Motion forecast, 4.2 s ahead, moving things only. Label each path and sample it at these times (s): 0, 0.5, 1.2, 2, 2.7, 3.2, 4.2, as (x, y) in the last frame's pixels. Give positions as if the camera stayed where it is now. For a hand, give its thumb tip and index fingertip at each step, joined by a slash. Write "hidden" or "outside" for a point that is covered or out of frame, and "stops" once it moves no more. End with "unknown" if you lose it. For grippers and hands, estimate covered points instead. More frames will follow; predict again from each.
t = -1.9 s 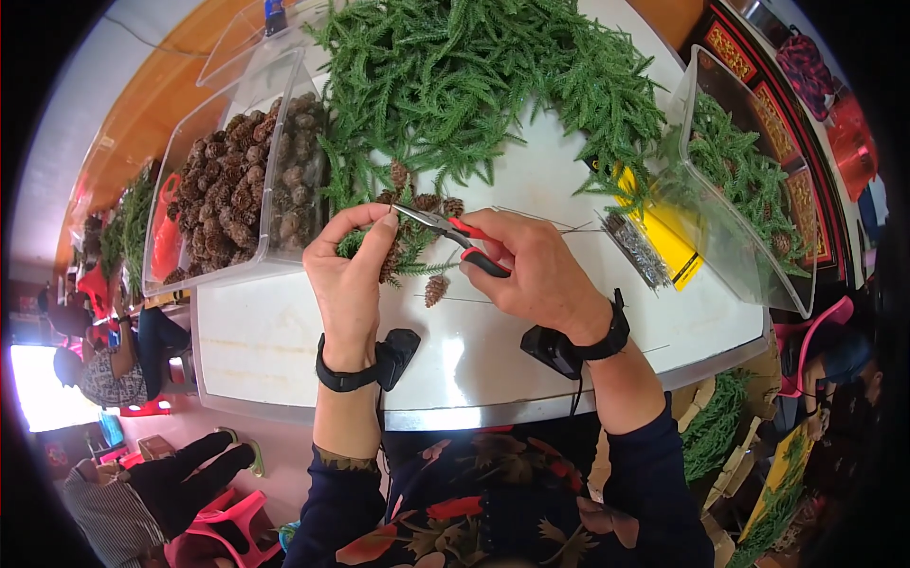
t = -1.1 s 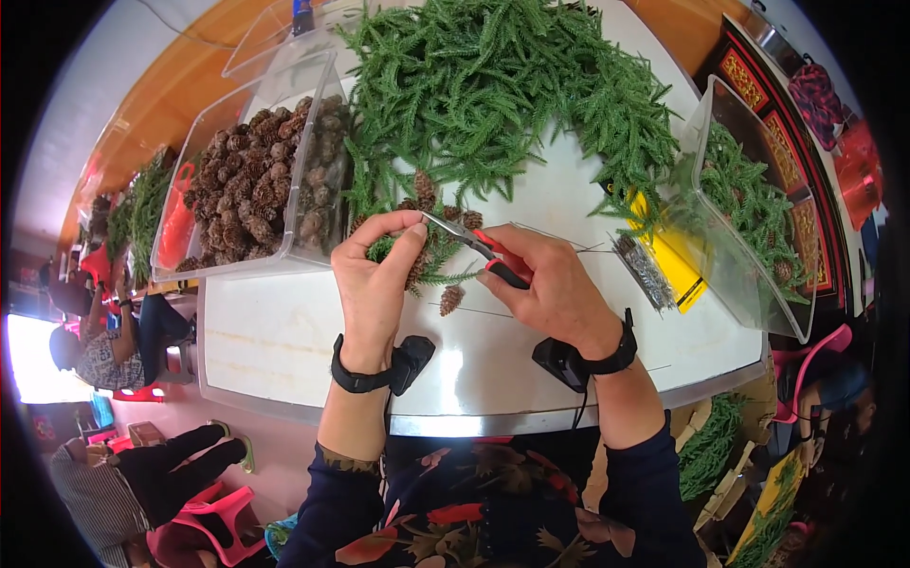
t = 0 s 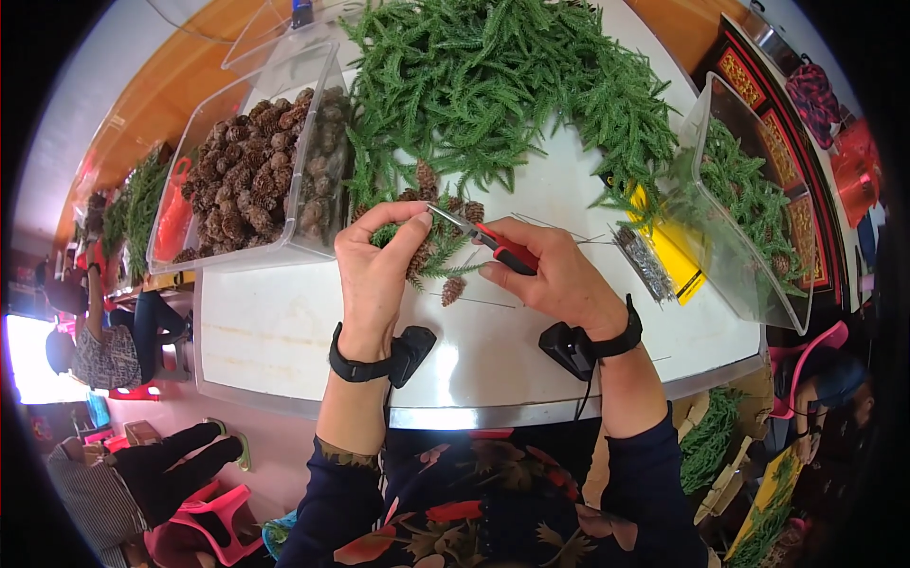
red and black needle-nose pliers: (481, 236) (485, 227) (526, 238) (524, 349) (521, 375) stops
green pine sprig with attached pine cone: (427, 251) (433, 250) (454, 268) (446, 361) (455, 380) (455, 377) (451, 393)
left hand: (424, 219)/(426, 208) (427, 221)/(431, 208) (451, 227)/(461, 216) (449, 352)/(423, 304) (455, 373)/(414, 317) (456, 370)/(404, 316) (439, 371)/(444, 357)
right hand: (490, 272)/(484, 242) (495, 260)/(487, 225) (595, 245)/(527, 199) (527, 405)/(519, 334) (523, 422)/(519, 370) (512, 422)/(512, 385) (530, 406)/(522, 360)

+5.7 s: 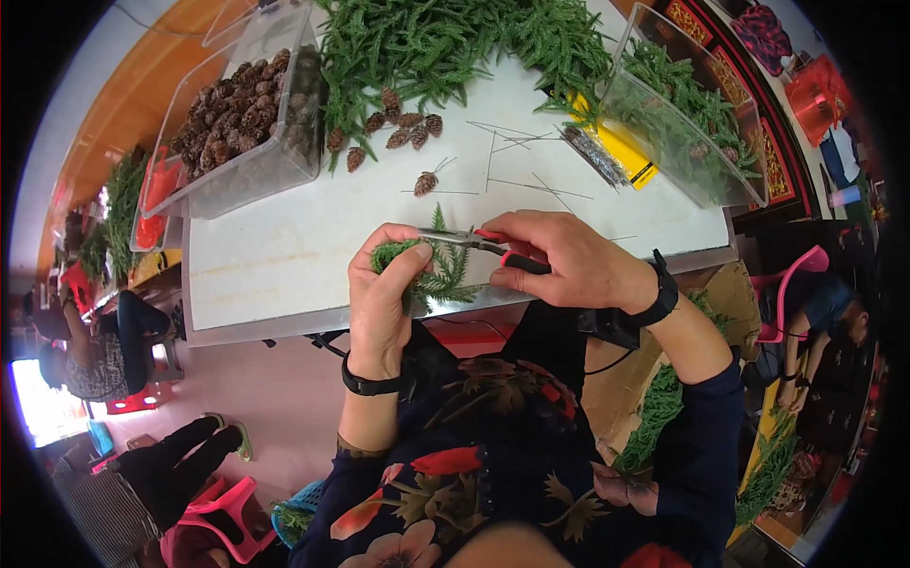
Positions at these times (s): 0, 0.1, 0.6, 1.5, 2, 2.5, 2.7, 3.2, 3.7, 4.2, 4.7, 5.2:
red and black needle-nose pliers: (485, 244) (480, 245) (474, 255) (474, 243) (473, 244) (472, 250) (470, 257) (476, 237) (469, 252) (476, 253) stops
green pine sprig with attached pine cone: (429, 268) (429, 270) (411, 261) (417, 263) (419, 272) (420, 267) (410, 265) (419, 265) (419, 269) (419, 273) (421, 278) (412, 265)
left hand: (423, 248)/(418, 239) (425, 249)/(420, 241) (420, 248)/(409, 247) (417, 248)/(411, 236) (413, 251)/(413, 239) (421, 249)/(412, 240) (424, 249)/(411, 246) (417, 248)/(405, 239) (411, 247)/(407, 235) (409, 248)/(412, 236) (405, 249)/(414, 234) (424, 254)/(397, 225)
right hand: (500, 283)/(486, 237) (500, 281)/(488, 233) (479, 297)/(477, 259) (489, 282)/(480, 233) (501, 279)/(487, 233) (497, 284)/(489, 239) (486, 294)/(483, 249) (486, 284)/(485, 235) (483, 291)/(489, 250) (483, 293)/(481, 256) (497, 287)/(492, 241) (487, 288)/(487, 248)

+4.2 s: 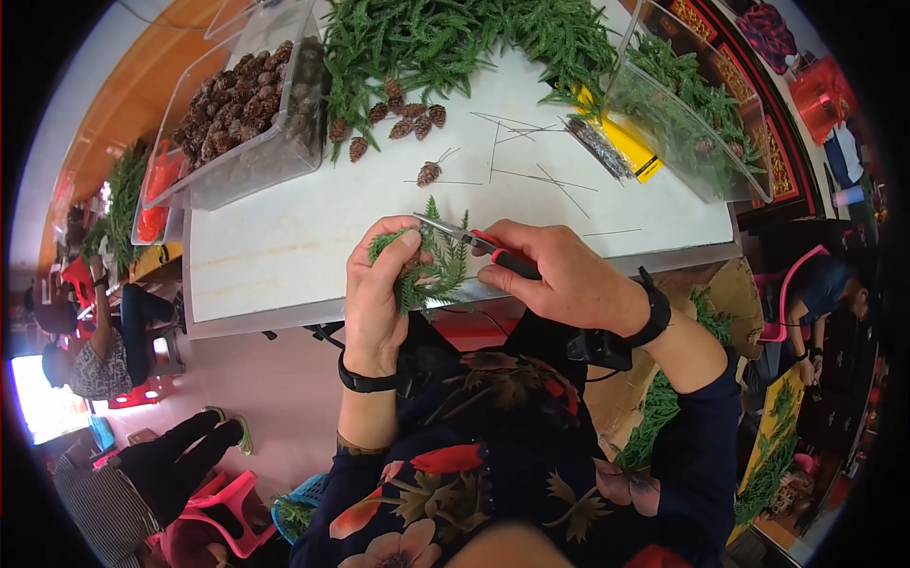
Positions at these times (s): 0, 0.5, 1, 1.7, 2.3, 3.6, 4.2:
red and black needle-nose pliers: (479, 243) (479, 242) (480, 239) (477, 242) (483, 228) (506, 200) (513, 204)
green pine sprig with attached pine cone: (421, 263) (423, 267) (414, 254) (409, 255) (424, 256) (448, 252) (574, 153)
left hand: (411, 237)/(414, 225) (407, 238)/(417, 223) (427, 243)/(399, 213) (427, 244)/(389, 214) (423, 242)/(394, 211) (444, 260)/(438, 225) (471, 268)/(462, 230)
right hand: (486, 283)/(485, 246) (501, 278)/(496, 230) (490, 278)/(490, 238) (487, 278)/(485, 238) (489, 274)/(490, 235) (505, 228)/(514, 186) (611, 161)/(599, 161)

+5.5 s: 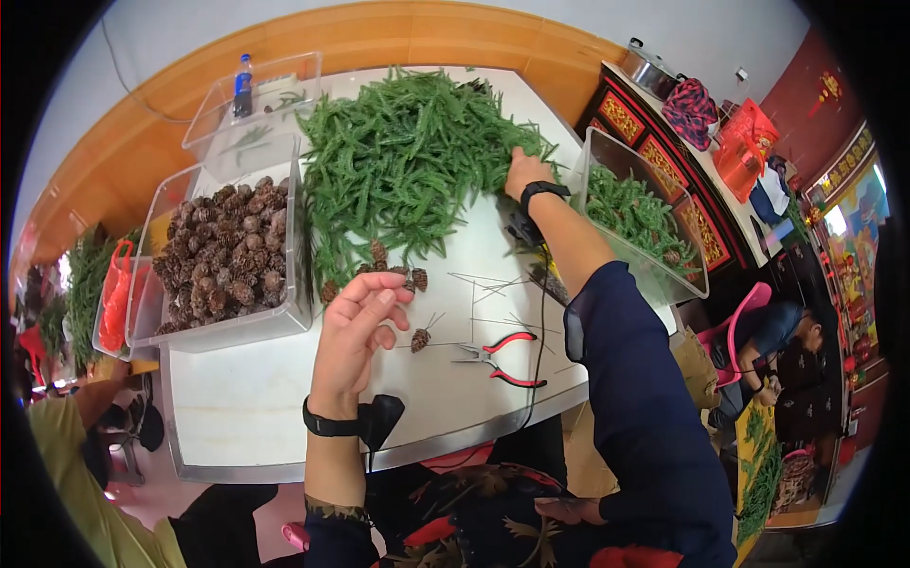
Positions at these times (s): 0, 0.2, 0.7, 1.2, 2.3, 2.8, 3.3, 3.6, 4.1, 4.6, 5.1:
small brown pine cone with wire: (421, 339) (421, 339) (421, 339) (421, 339) (425, 288) (465, 274) (502, 242) (504, 248) (527, 242) (505, 253) (477, 270)
handful of green pine sprigs: (532, 153) (524, 163) (497, 202) (488, 235) (503, 228) stops
tangled green pine sprigs: hidden hidden hidden hidden hidden hidden hidden (492, 259) (496, 263) (503, 287) (503, 287)
left hand: (387, 289)/(400, 279) (392, 295)/(407, 288) (386, 286)/(403, 281) (408, 296)/(414, 290) (435, 300)/(408, 255) (470, 286)/(458, 238) (420, 246)/(419, 230) (425, 234)/(417, 229) (406, 248)/(400, 244) (404, 257)/(396, 257) (419, 263)/(403, 251)
right hand: (506, 181)/(520, 155) (517, 166)/(518, 157) (503, 189)/(499, 159) (503, 208)/(503, 171) (450, 299)/(438, 287) (475, 263)/(459, 251) (510, 231)/(493, 222) (507, 236)/(489, 229) (529, 228)/(513, 217) (508, 252)/(491, 242) (476, 281)/(463, 269)

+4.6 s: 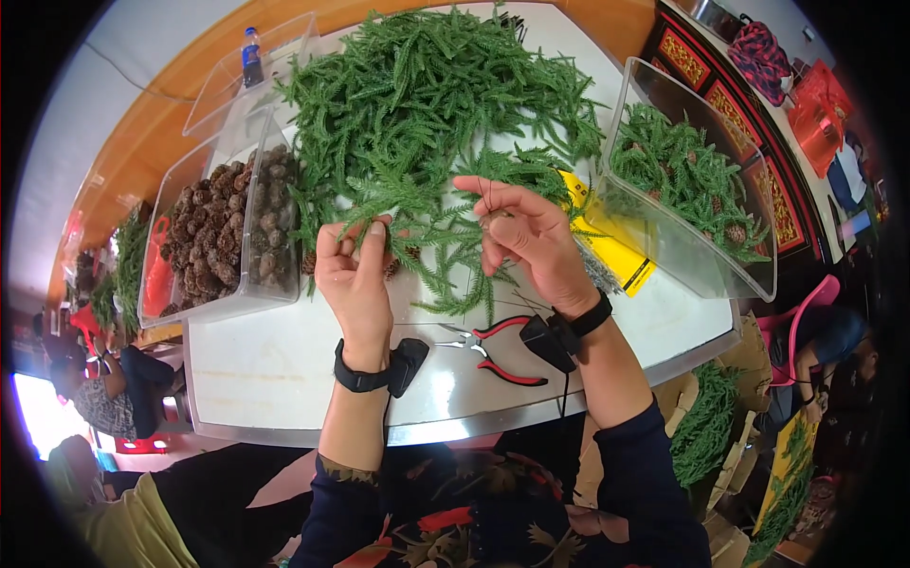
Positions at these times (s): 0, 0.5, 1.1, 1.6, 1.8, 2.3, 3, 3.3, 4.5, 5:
small brown pine cone with wire: (493, 220) (466, 239) (487, 226) (475, 227) (484, 223) (489, 222) (455, 235) (442, 241) (421, 276) (415, 343)
green pine sprig: (397, 200) (407, 199) (429, 234) (419, 227) (420, 224) (421, 224) (435, 231) (435, 236) (410, 285) (407, 337)
left hand: (374, 226)/(364, 227) (396, 232)/(381, 218) (408, 239)/(409, 228) (400, 238)/(390, 235) (398, 235)/(387, 234) (402, 235)/(390, 236) (404, 237)/(419, 223) (407, 235)/(422, 228) (397, 270)/(401, 259) (388, 337)/(392, 324)
right hand: (494, 220)/(475, 207) (458, 254)/(444, 239) (471, 245)/(461, 221) (462, 244)/(454, 219) (463, 241)/(455, 218) (471, 234)/(463, 215) (460, 253)/(446, 236) (452, 263)/(442, 251) (442, 298)/(439, 304) (435, 361)/(438, 374)

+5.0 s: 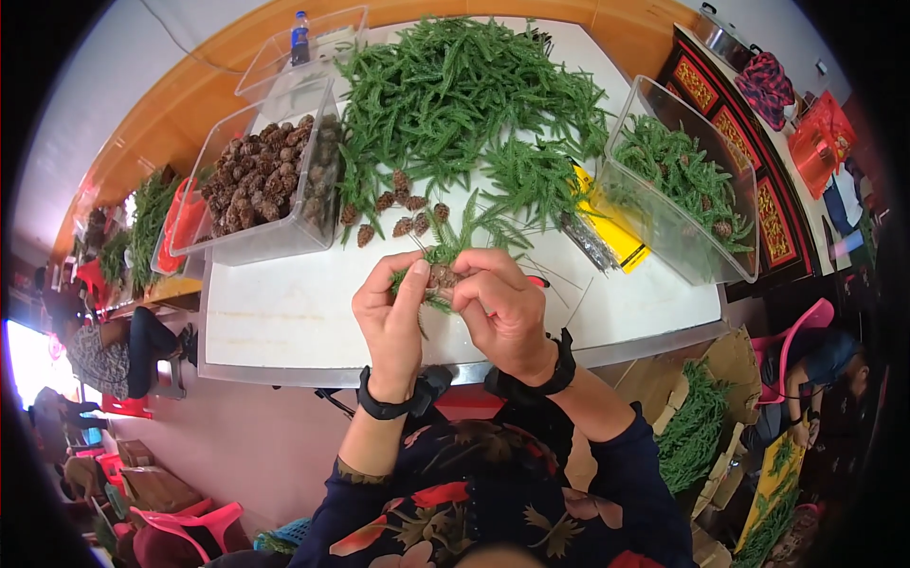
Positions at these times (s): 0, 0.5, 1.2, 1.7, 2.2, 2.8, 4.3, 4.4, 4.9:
red and black needle-nose pliers: (532, 283) (532, 283) (532, 283) (532, 283) (532, 283) (532, 283) (532, 283) (532, 283) (481, 306)
small brown pine cone with wire: (442, 278) (437, 310) (447, 314) (452, 325) (450, 338) (462, 362) (433, 390) (423, 397) (368, 413)
green pine sprig: (438, 268) (427, 298) (441, 303) (441, 312) (442, 321) (468, 373) (426, 383) (419, 389) (373, 410)
left hand: (421, 267)/(425, 258) (428, 290)/(423, 287) (429, 303)/(434, 291) (435, 311)/(438, 304) (443, 319)/(439, 315) (460, 341)/(465, 342) (427, 373)/(424, 367) (411, 375)/(410, 372) (360, 386)/(363, 388)
right hand: (459, 294)/(462, 299) (451, 326)/(453, 315) (461, 329)/(460, 304) (463, 334)/(461, 316) (466, 333)/(472, 320) (473, 336)/(468, 328) (453, 389)/(452, 353) (448, 400)/(447, 359) (542, 325)/(524, 273)

